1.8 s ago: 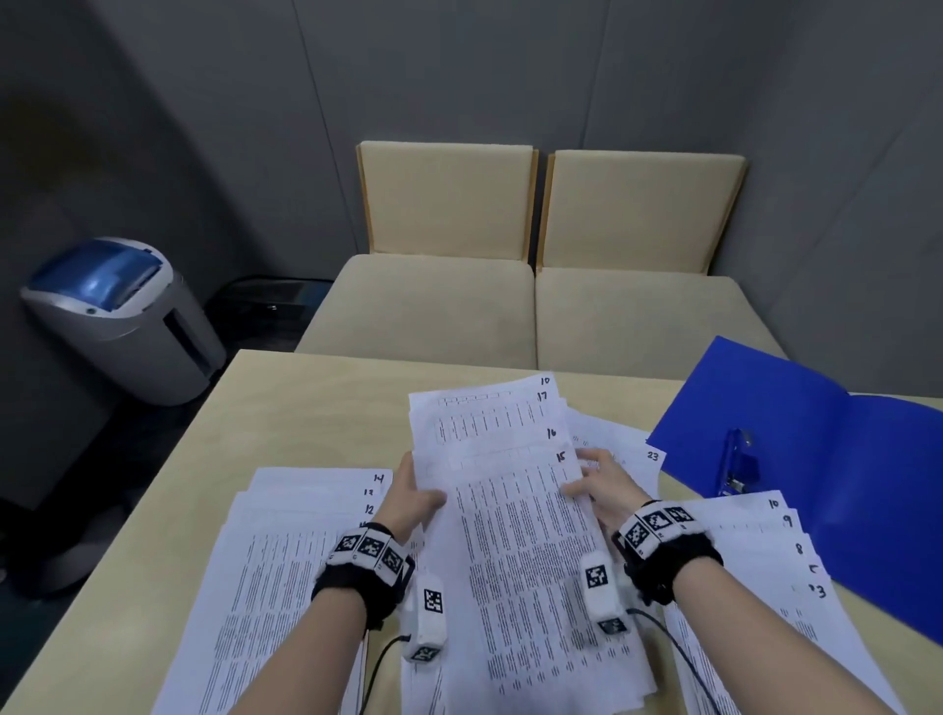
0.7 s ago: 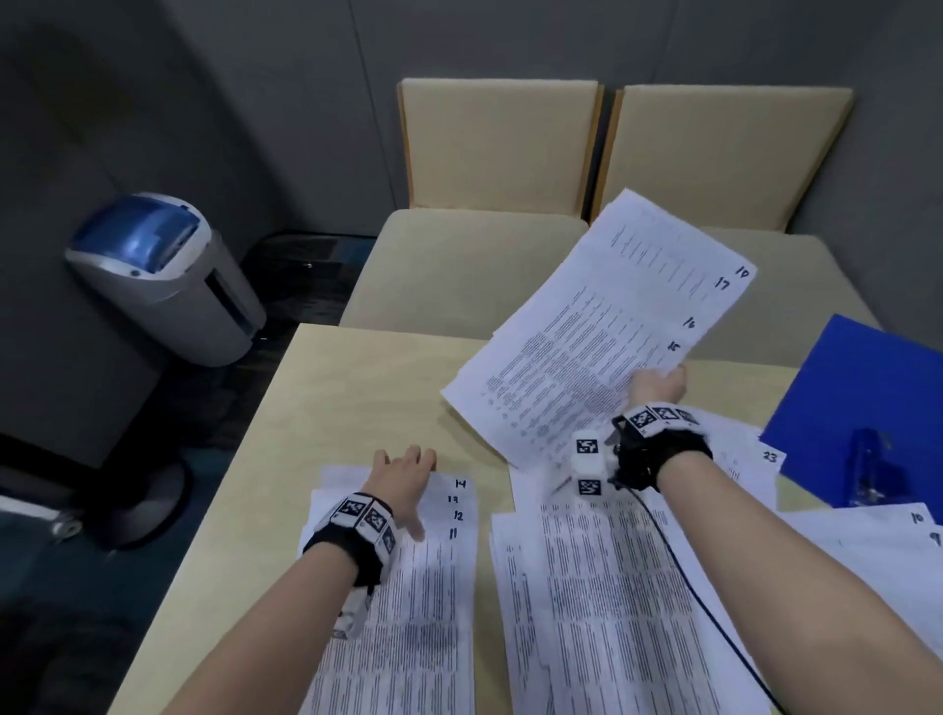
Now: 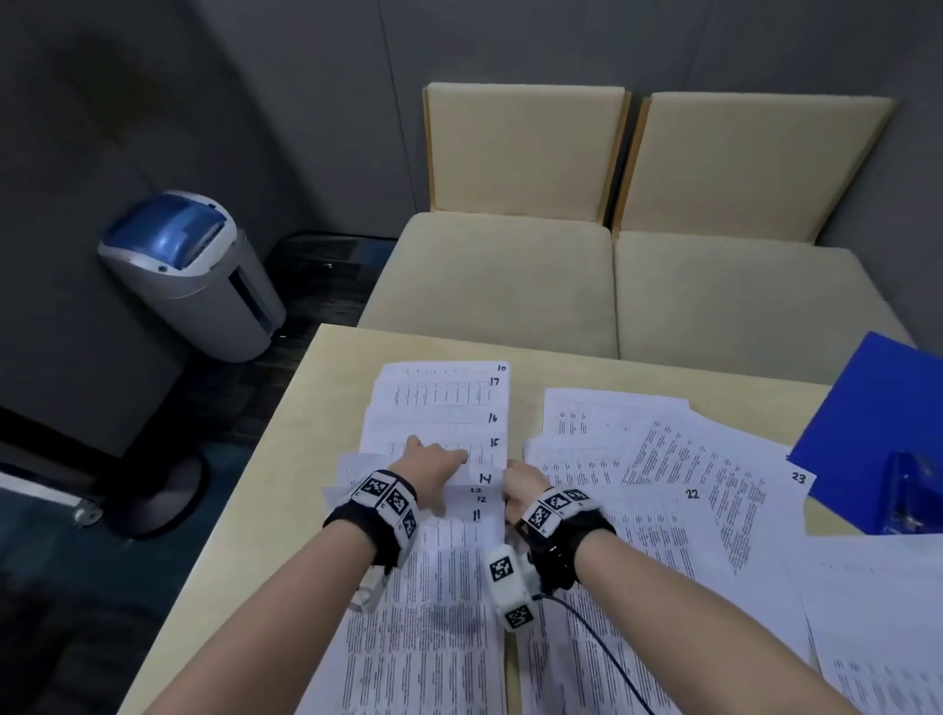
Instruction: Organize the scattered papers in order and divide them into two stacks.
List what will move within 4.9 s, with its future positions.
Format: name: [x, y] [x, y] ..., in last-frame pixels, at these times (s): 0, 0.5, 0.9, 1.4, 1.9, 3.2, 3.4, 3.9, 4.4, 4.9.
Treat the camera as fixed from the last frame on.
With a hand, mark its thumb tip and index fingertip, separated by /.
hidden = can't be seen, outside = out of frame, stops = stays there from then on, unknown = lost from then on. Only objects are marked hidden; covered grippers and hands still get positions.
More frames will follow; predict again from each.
printed sheet numbered 22: [648, 597] [648, 597] [696, 664] [736, 677] [701, 662] [669, 589] [645, 629] [608, 616] [601, 619] [611, 607]
printed sheet numbered 23: [707, 479] [707, 479] [707, 479] [731, 495] [733, 492] [676, 435] [642, 480] [615, 477] [615, 478] [607, 490]
printed sheet numbered 19: hidden hidden hidden hidden hidden [942, 539] [942, 539] [806, 549] [846, 567] [815, 311]
left hand: [444, 511]/[457, 463] [452, 489]/[459, 436] [612, 534]/[584, 483] [672, 478]/[651, 482] [668, 456]/[655, 462] [634, 485]/[585, 456] [597, 546]/[580, 534] [562, 545]/[560, 531] [562, 544]/[560, 532] [497, 435]/[491, 419]
right hand: [488, 475]/[480, 471] [578, 485]/[565, 478] [708, 575]/[722, 545] [769, 568]/[775, 571] [769, 595]/[763, 600] [750, 477]/[756, 477] [719, 526]/[731, 510] [749, 496]/[768, 458] [827, 459]/[805, 456] [900, 338]/[898, 317]

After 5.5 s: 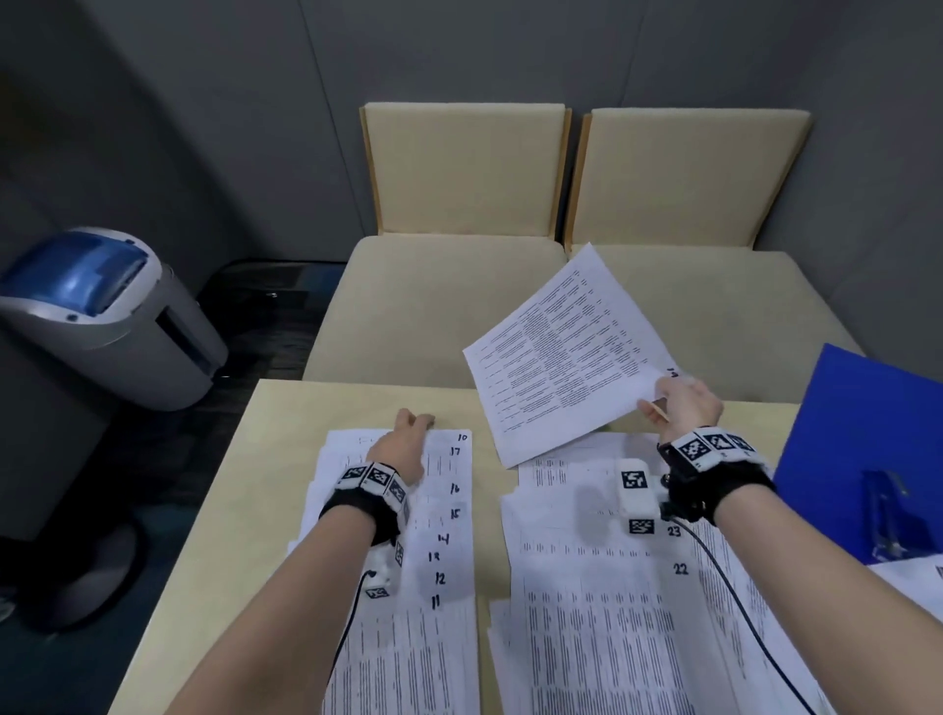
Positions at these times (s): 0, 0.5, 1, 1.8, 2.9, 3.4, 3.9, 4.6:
printed sheet numbered 22: [611, 663] [611, 663] [611, 663] [597, 679] [583, 676] [573, 672] [640, 660] [648, 639]
printed sheet numbered 23: [597, 545] [597, 545] [597, 545] [605, 544] [592, 547] [580, 540] [613, 518] [661, 516]
printed sheet numbered 19: [567, 357] [458, 411] [411, 433] [390, 438] stops
printed sheet numbered 20: [567, 509] [567, 509] [567, 509] [593, 508] [612, 524] [667, 521] outside outside
printed sheet numbered 4: [702, 534] [702, 534] [702, 534] [702, 534] [702, 534] [702, 534] [702, 534] [676, 557]
left hand: [405, 460]/[427, 421] [418, 442]/[418, 441] [404, 457]/[411, 441] [524, 531]/[523, 487] [533, 500]/[539, 501] [538, 436]/[545, 427] [536, 552]/[525, 555] [546, 566]/[535, 549]
right hand: [658, 392]/[665, 390] [539, 408]/[527, 395] [473, 441]/[456, 429] [693, 613]/[697, 587] [683, 582]/[687, 557] [663, 603]/[669, 566] [687, 602]/[674, 572] [757, 614]/[751, 561]

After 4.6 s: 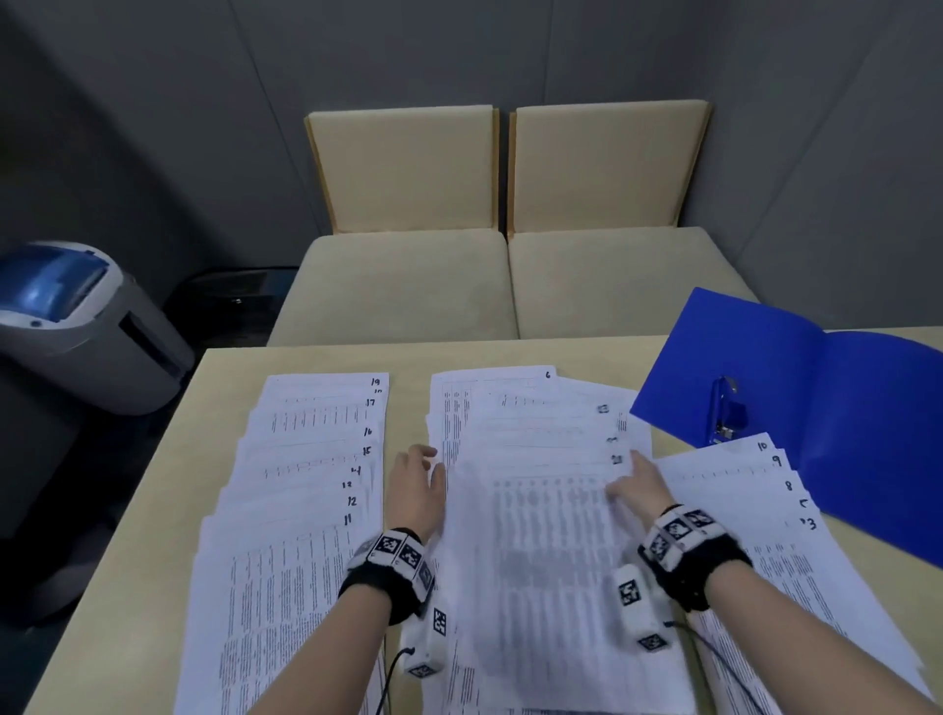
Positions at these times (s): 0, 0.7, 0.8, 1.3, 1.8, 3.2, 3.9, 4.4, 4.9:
printed sheet numbered 22: [553, 538] [672, 570] [676, 564] [559, 465] [481, 468] [493, 277] [326, 361] stops
printed sheet numbered 23: [541, 422] [656, 446] [659, 438] [553, 328] [465, 346] [547, 215] [327, 340] stops
printed sheet numbered 19: [324, 385] [324, 385] [324, 385] [324, 385] [324, 385] [324, 385] [270, 395] [312, 392] [312, 392]
printed sheet numbered 20: [553, 582] [684, 608] [683, 598] [563, 497] [487, 500] [482, 307] [358, 381] [320, 380] [320, 380]
printed sheet numbered 4: [556, 455] [530, 474] [521, 476] hidden hidden [509, 449] [509, 449] [509, 449] [535, 472]
left hand: [439, 461]/[434, 452] [472, 517]/[453, 512] [465, 497]/[450, 495] [505, 428]/[474, 418] [429, 429]/[415, 433] [343, 409]/[343, 375] [326, 395]/[339, 382] [390, 404]/[397, 379] [486, 463]/[454, 451]
right hand: [612, 487]/[614, 452] [747, 524]/[743, 502] [737, 516]/[736, 492] [612, 411]/[604, 379] [536, 392]/[543, 390] [540, 305]/[566, 296] [381, 393]/[377, 392] [491, 417]/[481, 413] [588, 490]/[601, 475]

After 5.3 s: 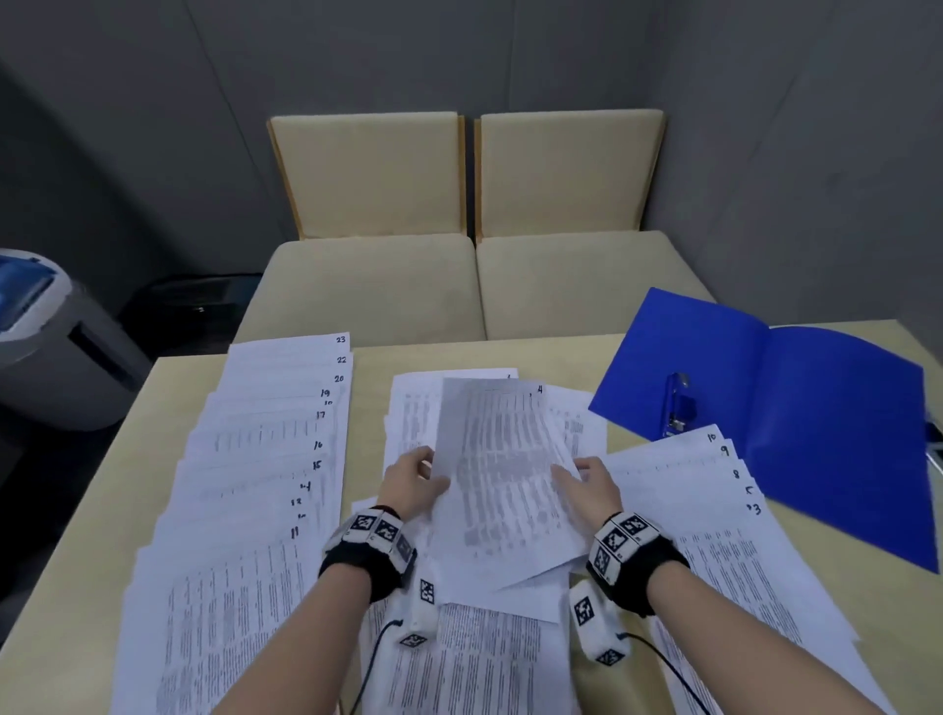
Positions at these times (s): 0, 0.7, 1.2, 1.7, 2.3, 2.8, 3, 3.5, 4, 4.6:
printed sheet numbered 4: [505, 479] [543, 584] [540, 589] [545, 585] [732, 652] [742, 649] [748, 652] [744, 651] [779, 707] [797, 598]
printed sheet numbered 3: [737, 597] [737, 597] [737, 597] [737, 597] [737, 597] [737, 597] [737, 597] [698, 522] [700, 571] [650, 459]
printed sheet numbered 21: [502, 434] [502, 434] [486, 455] [474, 469] [519, 514] stops
left hand: [445, 482]/[442, 476] [451, 477]/[417, 461] [432, 478]/[421, 469] [423, 463]/[408, 450] [663, 541]/[653, 508] [660, 566]/[650, 506] [661, 570]/[651, 513] [671, 548]/[665, 526] [669, 483]/[670, 469] [582, 405]/[595, 413]
right hand: [553, 467]/[570, 465] [595, 535]/[611, 528] [604, 544]/[623, 534] [616, 543]/[620, 533] [807, 604]/[809, 594] [784, 565]/[801, 531] [760, 549]/[776, 521] [762, 539]/[771, 518] [792, 559]/[774, 538] [836, 524]/[837, 525]

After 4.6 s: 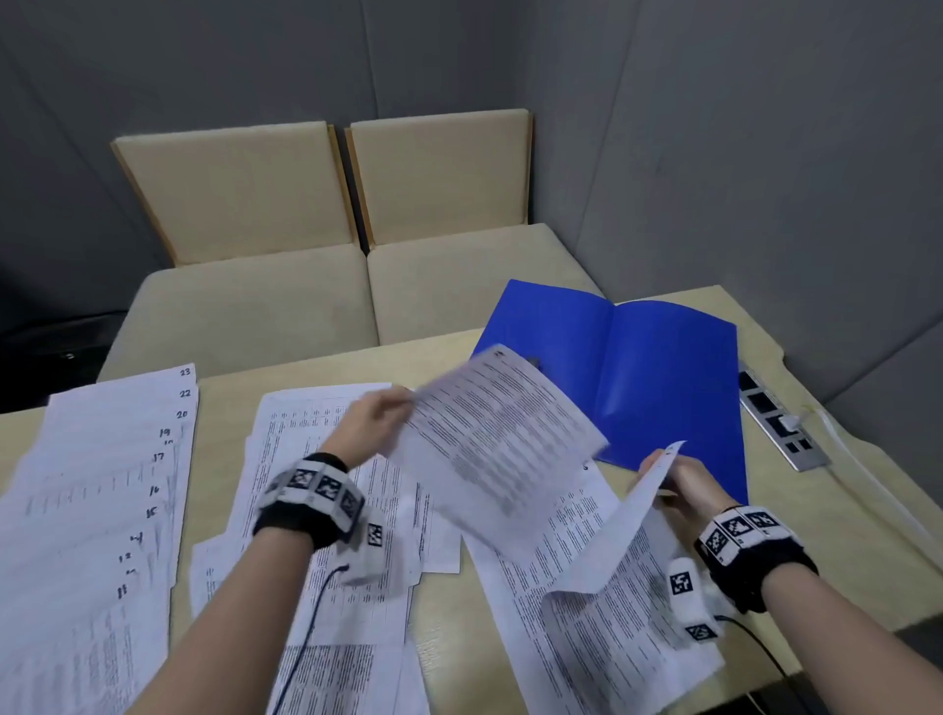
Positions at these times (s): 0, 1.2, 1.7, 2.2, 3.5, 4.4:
printed sheet numbered 3: [498, 447] [573, 590] [573, 590] [572, 592] [608, 593] [547, 576]
printed sheet numbered 6: [309, 413] [309, 413] [327, 406] [333, 409] [525, 414] [516, 488]
printed sheet numbered 21: [354, 545] [354, 545] [354, 545] [354, 545] [354, 545] [315, 503]
left hand: [410, 406]/[421, 412] [399, 439]/[396, 419] [362, 428]/[355, 376] [337, 387]/[333, 383] [447, 346]/[460, 333] [398, 446]/[400, 434]
right hand: [648, 478]/[645, 479] [604, 499]/[608, 468] [577, 505]/[595, 463] [576, 504]/[592, 465] [647, 483]/[654, 476] [600, 488]/[600, 461]

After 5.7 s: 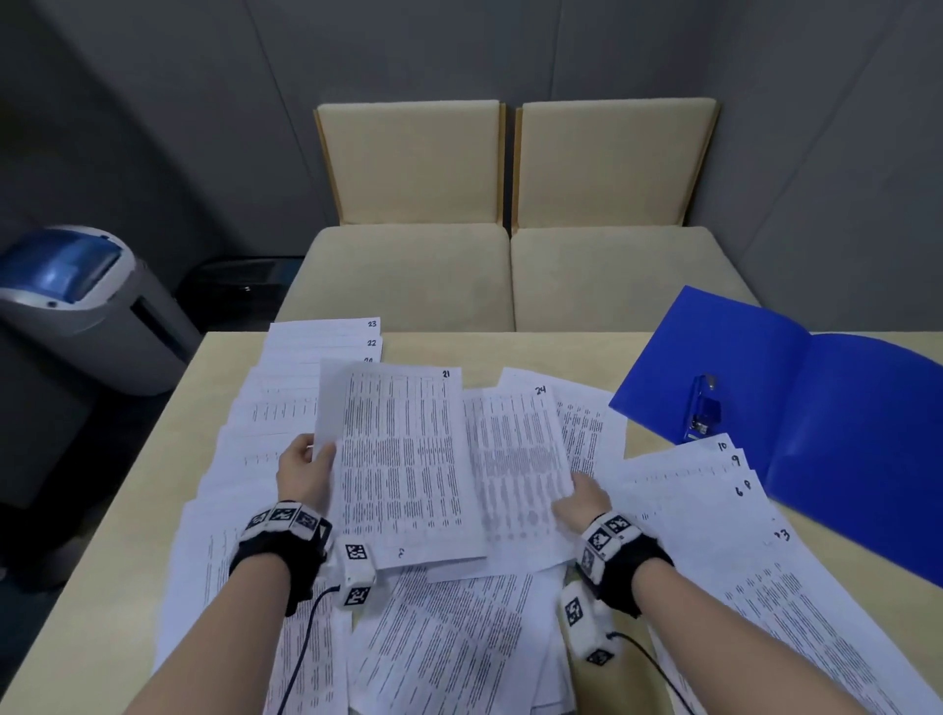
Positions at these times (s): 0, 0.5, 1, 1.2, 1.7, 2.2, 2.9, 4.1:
printed sheet numbered 20: [295, 363] [295, 363] [295, 363] [295, 363] [295, 363] [295, 363] [302, 372] [344, 382]
printed sheet numbered 21: [401, 464] [435, 480] [482, 521] [464, 507] [438, 452] [474, 403] [388, 363] hidden
printed sheet numbered 24: [508, 479] [568, 424] [530, 434] [540, 458] [486, 450] stops
left hand: [330, 445]/[331, 442] [367, 446]/[370, 444] [410, 476]/[415, 471] [392, 468]/[383, 458] [358, 398]/[364, 417] [325, 386]/[344, 345] [313, 373]/[316, 362] [325, 394]/[345, 364]
right hand: [562, 504]/[567, 485] [616, 478]/[608, 458] [595, 492]/[589, 474] [592, 497]/[585, 482] [502, 427]/[495, 417] [522, 384]/[515, 371] [415, 376]/[407, 366] [485, 388]/[481, 376]

